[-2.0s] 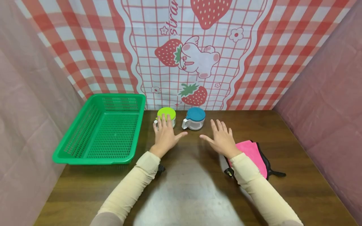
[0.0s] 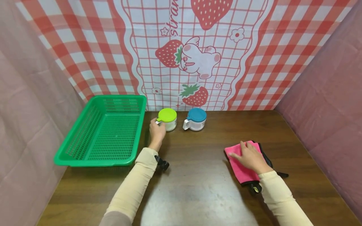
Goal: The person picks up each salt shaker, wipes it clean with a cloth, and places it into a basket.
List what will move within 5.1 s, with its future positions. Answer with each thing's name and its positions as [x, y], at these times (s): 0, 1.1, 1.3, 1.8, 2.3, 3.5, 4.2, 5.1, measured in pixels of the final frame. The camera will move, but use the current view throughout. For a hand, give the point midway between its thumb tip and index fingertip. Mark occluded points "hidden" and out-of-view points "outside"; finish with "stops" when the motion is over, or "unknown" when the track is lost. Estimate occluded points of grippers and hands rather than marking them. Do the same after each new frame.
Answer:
salt shaker with lime green lid: [167, 119] [167, 119] [167, 119] [167, 119] [167, 119] [168, 121] [171, 126] [183, 135]
left hand: [163, 120] [162, 122] [162, 121] [162, 122] [162, 121] [164, 124] [166, 129] [176, 138]
right hand: [238, 147] [242, 154] [243, 154] [243, 154] [246, 158] [247, 153] [243, 148] [239, 145]

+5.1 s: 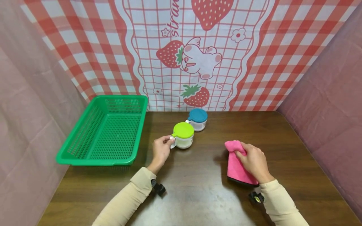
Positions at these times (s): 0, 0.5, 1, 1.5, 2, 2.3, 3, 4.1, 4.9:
salt shaker with lime green lid: [183, 135] [190, 138] [193, 139] stops
pink cloth with black trim: [239, 164] [235, 163] [234, 162] [232, 161] [231, 161] [230, 162] [219, 163] [208, 166] [208, 167]
left hand: [177, 138] [183, 141] [186, 143] [188, 144] [189, 145] stops
right hand: [240, 146] [237, 145] [235, 144] [232, 144] [232, 143] [230, 144] [219, 148] [207, 151] [207, 155]

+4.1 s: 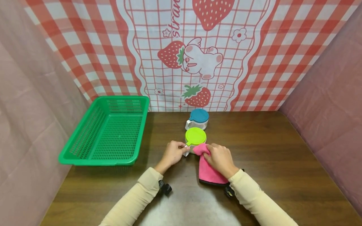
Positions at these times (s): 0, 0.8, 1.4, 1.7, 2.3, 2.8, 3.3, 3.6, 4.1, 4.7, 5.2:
pink cloth with black trim: [209, 166] [209, 168] [206, 165] [206, 166] [209, 167] [215, 163] stops

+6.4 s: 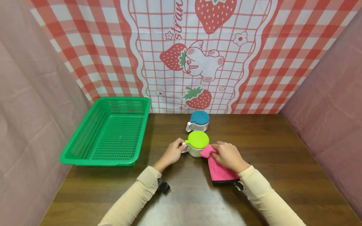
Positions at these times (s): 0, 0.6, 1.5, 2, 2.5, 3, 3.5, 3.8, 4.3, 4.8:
pink cloth with black trim: [218, 164] [216, 169] [223, 163] [217, 167] [220, 166] [218, 166] [206, 167] [206, 167] [213, 166] [215, 166]

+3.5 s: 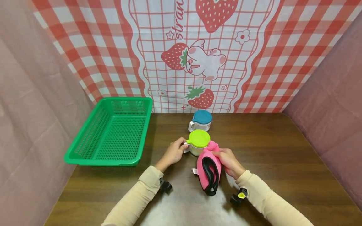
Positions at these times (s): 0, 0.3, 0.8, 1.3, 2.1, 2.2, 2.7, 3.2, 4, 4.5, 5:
salt shaker with lime green lid: [199, 143] [198, 142] [199, 146] [199, 148] [199, 147] [199, 147] [199, 150] [199, 156] [198, 161] stops
pink cloth with black trim: [209, 167] [209, 167] [216, 166] [218, 166] [216, 167] [216, 166] [218, 167] [222, 164] [220, 156] [215, 152] [213, 150]
left hand: [191, 144] [190, 145] [189, 146] [190, 147] [191, 145] [191, 145] [190, 147] [191, 150] stops
right hand: [212, 153] [212, 151] [216, 152] [217, 151] [217, 152] [217, 152] [217, 152] [216, 150] [211, 147] [207, 144] [204, 144]

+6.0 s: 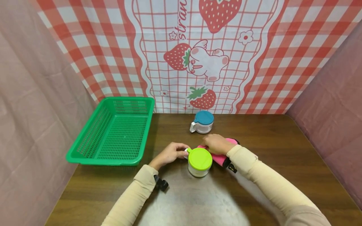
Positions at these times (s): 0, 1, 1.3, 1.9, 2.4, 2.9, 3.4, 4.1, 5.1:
pink cloth with black trim: [219, 154] [224, 157] [227, 159] [216, 155] [210, 153] [214, 155] [224, 159] [225, 158] [216, 153]
right hand: [209, 149] [218, 149] [218, 151] [208, 144] [202, 142] [206, 144] [215, 150] [218, 148] [209, 146]

